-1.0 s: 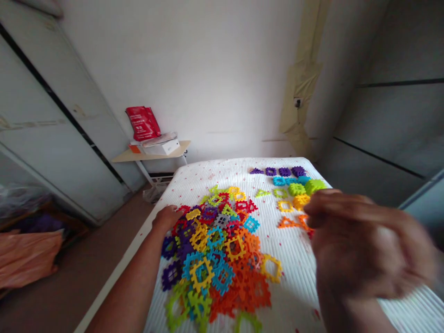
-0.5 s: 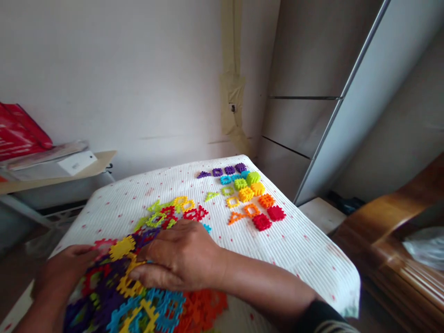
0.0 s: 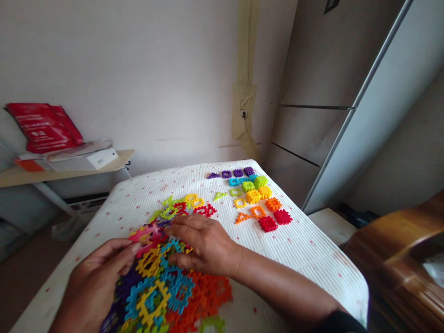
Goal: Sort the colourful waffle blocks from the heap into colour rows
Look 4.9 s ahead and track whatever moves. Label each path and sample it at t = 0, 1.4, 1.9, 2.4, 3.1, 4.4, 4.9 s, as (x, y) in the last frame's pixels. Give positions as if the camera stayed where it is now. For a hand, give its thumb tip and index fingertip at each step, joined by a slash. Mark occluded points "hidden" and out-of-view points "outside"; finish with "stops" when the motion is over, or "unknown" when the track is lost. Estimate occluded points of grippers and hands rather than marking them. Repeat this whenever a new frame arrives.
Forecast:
solid red square waffle block: (146, 239) hidden hidden hidden (282, 216) stops
right hand: (167, 266)/(165, 234) (272, 229)/(265, 223) (271, 230)/(262, 220) (270, 230)/(261, 222) (228, 259)/(227, 261) (226, 249)/(225, 252) (225, 251)/(224, 254)

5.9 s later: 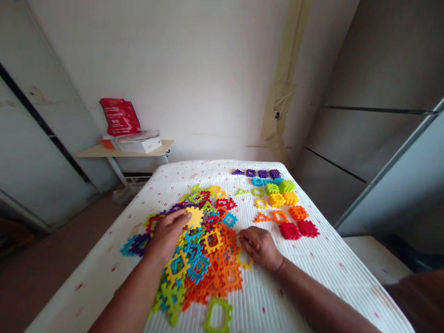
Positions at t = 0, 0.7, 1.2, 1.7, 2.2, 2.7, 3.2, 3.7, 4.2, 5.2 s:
solid yellow square waffle block: (194, 217) (217, 234) (292, 192) (289, 193) stops
yellow square frame waffle block: (177, 232) (177, 232) (177, 232) (177, 232) (177, 232) (177, 232) (175, 230) (173, 223) (171, 224) (172, 230)
left hand: (190, 213)/(189, 209) (215, 228)/(208, 210) (172, 217)/(166, 209) (174, 218)/(170, 212) (171, 219)/(169, 211) (161, 228)/(163, 224) (179, 234)/(179, 222) (178, 228)/(165, 211) (178, 228)/(165, 216) (173, 228)/(165, 213)
right hand: (242, 239)/(239, 239) (216, 243)/(210, 222) (295, 198)/(290, 187) (294, 199)/(288, 190) (295, 198)/(288, 190) (250, 234)/(249, 235) (239, 248)/(241, 251) (238, 246)/(243, 250) (238, 247)/(241, 250) (181, 254)/(180, 232)

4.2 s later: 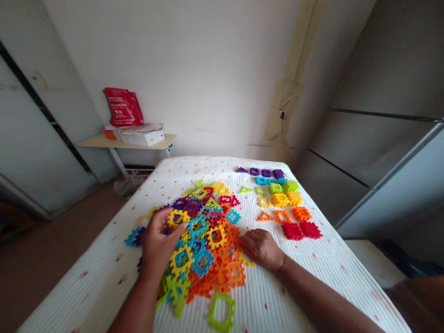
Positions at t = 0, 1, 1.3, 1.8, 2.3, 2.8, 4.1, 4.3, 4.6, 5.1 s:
yellow square frame waffle block: (178, 218) (181, 223) (181, 223) (184, 224) (263, 198) (262, 201) stops
red square frame waffle block: (225, 201) (225, 201) (225, 201) (225, 201) (225, 201) (225, 201) (225, 197) (221, 201) (196, 223) (190, 228)
left hand: (184, 223)/(172, 210) (181, 221)/(172, 207) (186, 224)/(175, 207) (184, 223)/(172, 205) (174, 221)/(165, 207) (174, 221)/(165, 208) (176, 224)/(176, 216) (179, 224)/(180, 217) (191, 232)/(190, 221) (194, 234)/(190, 231)
right hand: (243, 244)/(245, 247) (189, 248)/(188, 226) (180, 241)/(184, 223) (187, 235)/(190, 218) (268, 206)/(264, 196) (265, 209)/(263, 201) (230, 195)/(230, 197) (228, 199)/(224, 199) (206, 226)/(199, 224) (192, 240)/(193, 223)

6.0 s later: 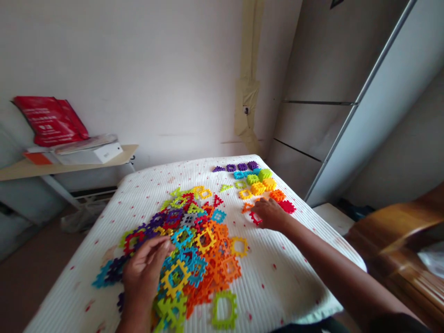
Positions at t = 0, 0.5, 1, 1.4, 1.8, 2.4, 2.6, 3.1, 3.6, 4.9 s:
red square frame waffle block: hidden hidden (203, 222) (192, 228) (179, 239) (234, 222) (255, 217) stops
left hand: (167, 243)/(165, 239) (175, 245)/(177, 242) (176, 243)/(178, 241) (175, 241)/(178, 237) (175, 243)/(174, 241) (169, 242)/(168, 239) stops
right hand: (258, 223)/(253, 214) (258, 222)/(254, 218) (202, 225)/(211, 215) (190, 237)/(193, 213) (184, 246)/(175, 223) (238, 230)/(228, 218) (260, 222)/(252, 216) (260, 224)/(252, 217) (222, 212)/(216, 206) (189, 207)/(197, 202)

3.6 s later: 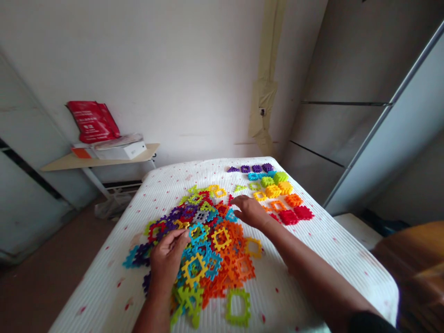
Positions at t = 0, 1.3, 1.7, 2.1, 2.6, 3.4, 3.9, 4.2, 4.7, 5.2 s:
red perforated square waffle block: hidden (203, 197) (202, 202) (195, 228) (186, 227) (291, 215) stops
left hand: (188, 233)/(187, 232) (187, 233)/(188, 233) (185, 232)/(184, 226) (190, 236)/(187, 233) (185, 236)/(181, 235) (190, 234)/(186, 231) (190, 235)/(186, 232) (188, 234)/(186, 231) (176, 230)/(176, 227) (177, 230)/(177, 228)
right hand: (236, 211)/(231, 205) (205, 205)/(213, 200) (205, 197)/(205, 195) (197, 225)/(192, 220) (192, 235)/(187, 219) (295, 223)/(290, 213) (295, 223)/(286, 214) (296, 223)/(283, 206) (213, 199)/(206, 193) (203, 200)/(203, 190)

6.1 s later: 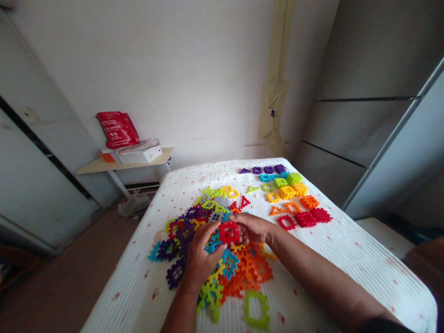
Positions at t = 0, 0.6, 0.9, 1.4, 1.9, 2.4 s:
red perforated square waffle block: (229, 232) (229, 234) (239, 231) (310, 216) (307, 217) (305, 218)
left hand: (220, 243)/(220, 224) (223, 242)/(221, 226) (221, 240)/(214, 218) (215, 236)/(209, 221) stops
right hand: (229, 216)/(233, 233) (234, 247)/(229, 224) (244, 242)/(240, 223) (316, 223)/(308, 212) (315, 223)/(305, 214) (314, 223)/(300, 211)

